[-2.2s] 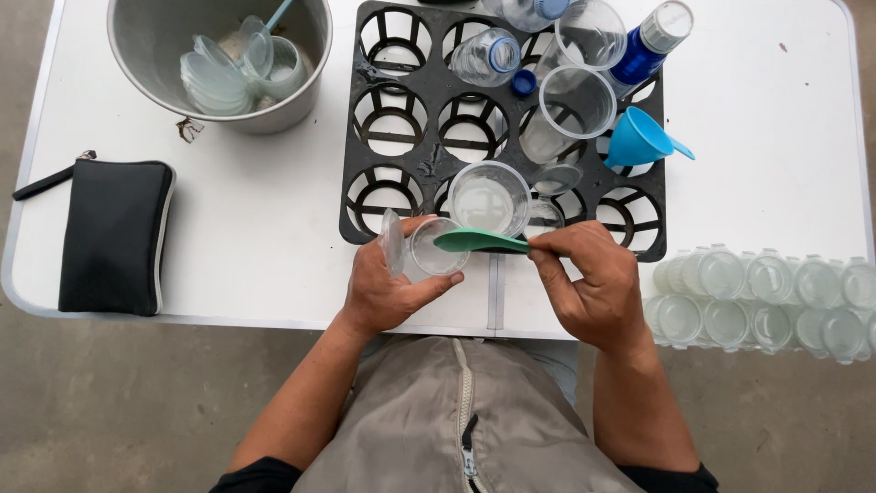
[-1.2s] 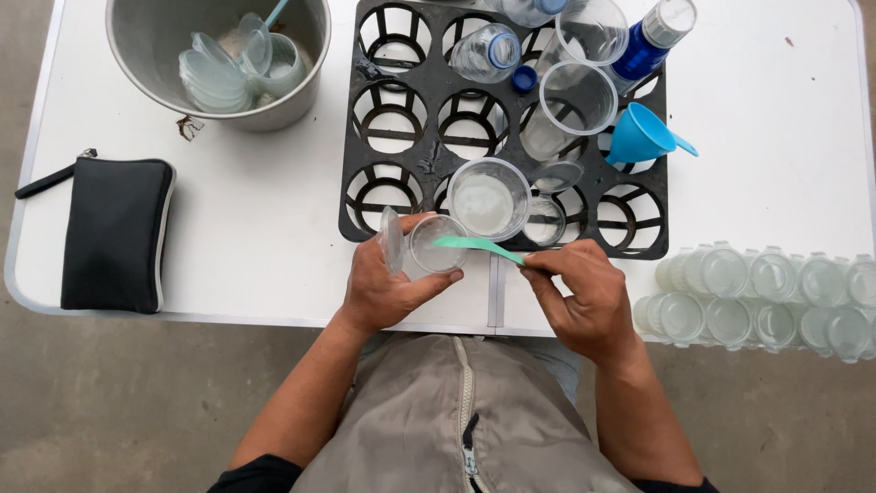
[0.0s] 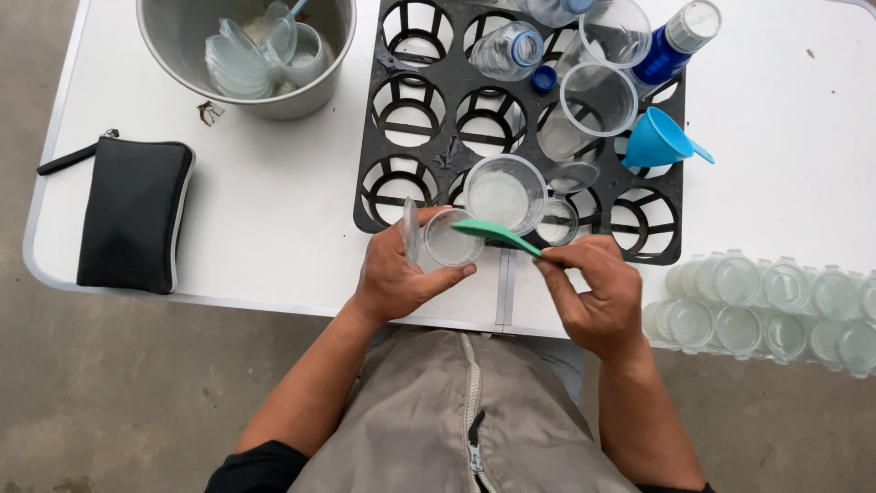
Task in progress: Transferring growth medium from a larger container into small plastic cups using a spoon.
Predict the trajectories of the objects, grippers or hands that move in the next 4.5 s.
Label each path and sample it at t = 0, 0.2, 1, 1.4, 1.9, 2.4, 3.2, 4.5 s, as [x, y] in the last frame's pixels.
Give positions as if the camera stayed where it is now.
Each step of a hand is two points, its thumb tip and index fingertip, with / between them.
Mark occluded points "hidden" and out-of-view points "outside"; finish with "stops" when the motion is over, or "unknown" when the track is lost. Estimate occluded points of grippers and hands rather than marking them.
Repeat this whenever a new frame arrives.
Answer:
green plastic spoon: [498, 234] [531, 204] [519, 200] [513, 201] [525, 204] [529, 210] [516, 231] [536, 206]
right hand: [544, 259]/[544, 256] [580, 234]/[580, 231] [569, 204]/[556, 206] [563, 203]/[551, 205] [577, 206]/[569, 205] [584, 213]/[577, 212] [577, 236]/[571, 239] [583, 236]/[579, 241]

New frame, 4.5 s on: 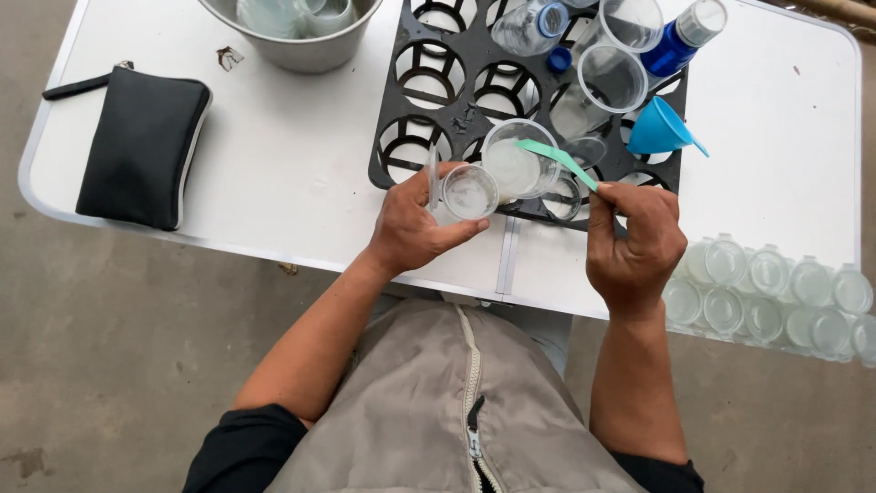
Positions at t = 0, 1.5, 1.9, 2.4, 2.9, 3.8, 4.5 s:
green plastic spoon: [558, 157] [561, 177] [602, 177] [569, 203] stops
small clear cup with hinged lid: [468, 193] [470, 191] [469, 192] [470, 197] [503, 238] [516, 260] [512, 261]
left hand: [480, 224]/[464, 170] [485, 220]/[469, 166] [485, 222]/[469, 165] [484, 228]/[467, 170] [512, 271]/[504, 210] [469, 262]/[495, 233] [501, 247]/[503, 239]
right hand: [599, 191]/[597, 192] [600, 204]/[604, 203] [641, 209]/[651, 211] [598, 222]/[596, 221] [575, 261]/[576, 247] [538, 259]/[532, 252] [541, 249]/[525, 252]

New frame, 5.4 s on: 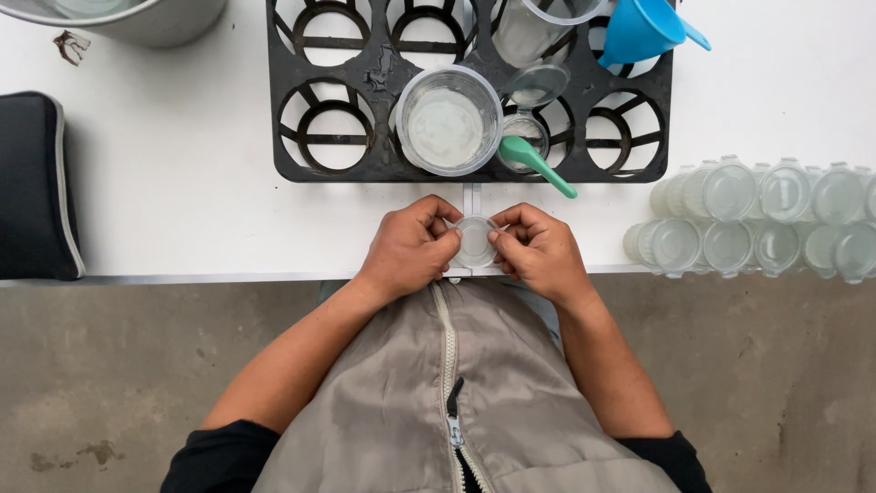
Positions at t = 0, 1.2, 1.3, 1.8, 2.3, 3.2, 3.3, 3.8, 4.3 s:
left hand: [456, 233]/[460, 223] [457, 227]/[462, 232] [456, 228]/[461, 231] [444, 237]/[458, 231] [444, 236]/[464, 228] [466, 226]/[460, 232] [466, 227]/[461, 231] [454, 251]/[463, 232] [456, 248]/[464, 230]
right hand: [495, 238]/[490, 229] [481, 259]/[485, 224] [475, 260]/[487, 224] [456, 236]/[490, 225] [484, 259]/[481, 221] [487, 225]/[486, 232] [492, 228]/[486, 233] [499, 255]/[488, 228] [494, 258]/[490, 227]

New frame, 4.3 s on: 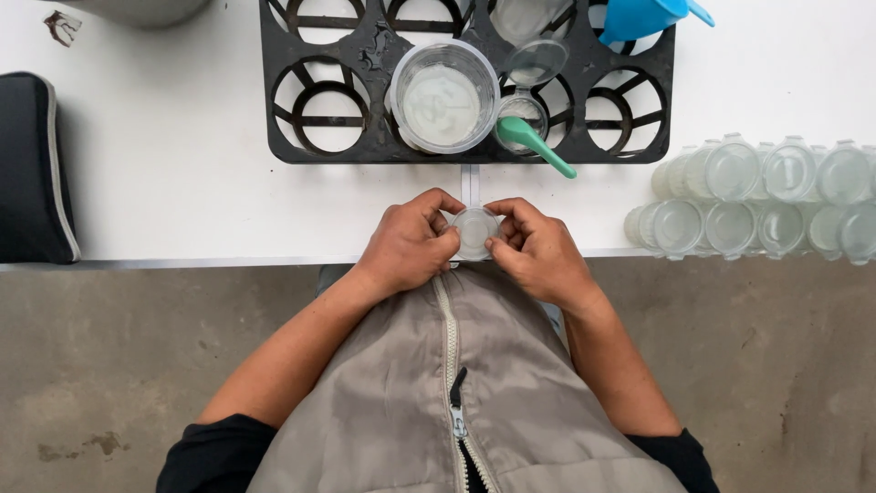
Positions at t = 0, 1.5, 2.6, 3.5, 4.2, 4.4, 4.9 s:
small clear cup with hinged lid: [474, 233] [486, 232] [463, 254] [490, 247] [611, 276] [756, 270] [813, 232]
left hand: [453, 233]/[462, 216] [459, 227]/[470, 210] [457, 234]/[453, 231] [479, 248]/[463, 214] [535, 296]/[545, 239] [524, 286]/[536, 236] [519, 268]/[528, 236]
right hand: [492, 244]/[488, 213] [511, 235]/[511, 242] [516, 261]/[507, 276] [513, 255]/[513, 271] [630, 299]/[618, 307] [764, 301]/[751, 308] [825, 261]/[807, 271]

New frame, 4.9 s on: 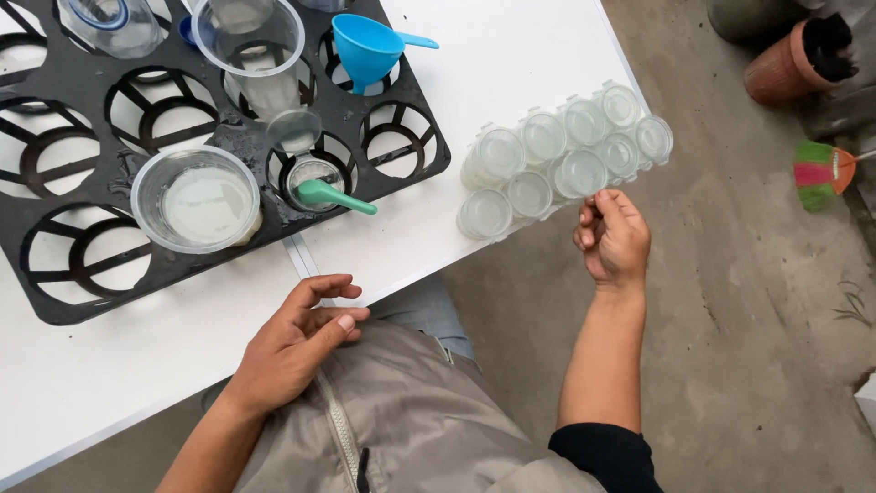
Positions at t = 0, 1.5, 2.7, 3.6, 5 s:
green plastic spoon: [334, 197] [328, 198] [323, 120] [343, 129] [278, 172]
small clear cup with hinged lid: [316, 183] [316, 183] [316, 183] [311, 290] [144, 272]
left hand: [348, 319]/[352, 283] [295, 348]/[302, 302] [287, 344]/[295, 301] [307, 358]/[245, 264] [156, 298]/[62, 283]
right hand: [602, 192]/[595, 205] [335, 224]/[326, 192] [315, 138]/[295, 115] [278, 194]/[265, 204] [281, 164]/[264, 151]

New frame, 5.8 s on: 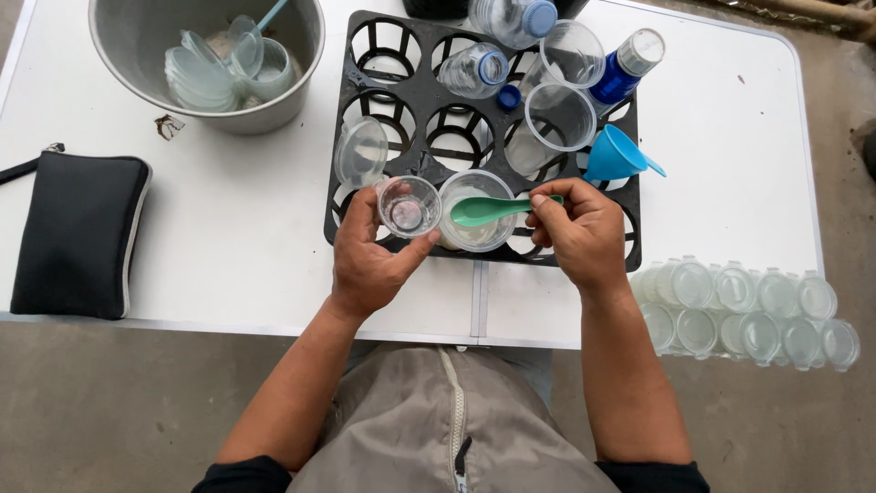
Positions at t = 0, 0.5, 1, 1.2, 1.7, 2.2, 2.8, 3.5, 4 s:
green plastic spoon: [500, 208] [494, 211] [512, 204] [516, 199] [479, 215] [476, 221] [505, 210] [489, 211] [500, 209]
small clear cup with hinged lid: [408, 208] [406, 207] [420, 217] [422, 220] [430, 225] [432, 227] [418, 241] stops
left hand: [438, 234]/[399, 190] [436, 235]/[398, 189] [446, 247]/[409, 201] [451, 250]/[413, 207] [458, 251]/[422, 208] [458, 257]/[421, 206] [441, 266]/[409, 221] stops
right hand: [539, 200]/[532, 194] [528, 200]/[518, 197] [558, 193]/[553, 189] [567, 187]/[562, 183] [530, 214]/[522, 207] [526, 231]/[523, 222] [553, 207]/[547, 202] [530, 201]/[520, 197] [552, 197]/[545, 191]

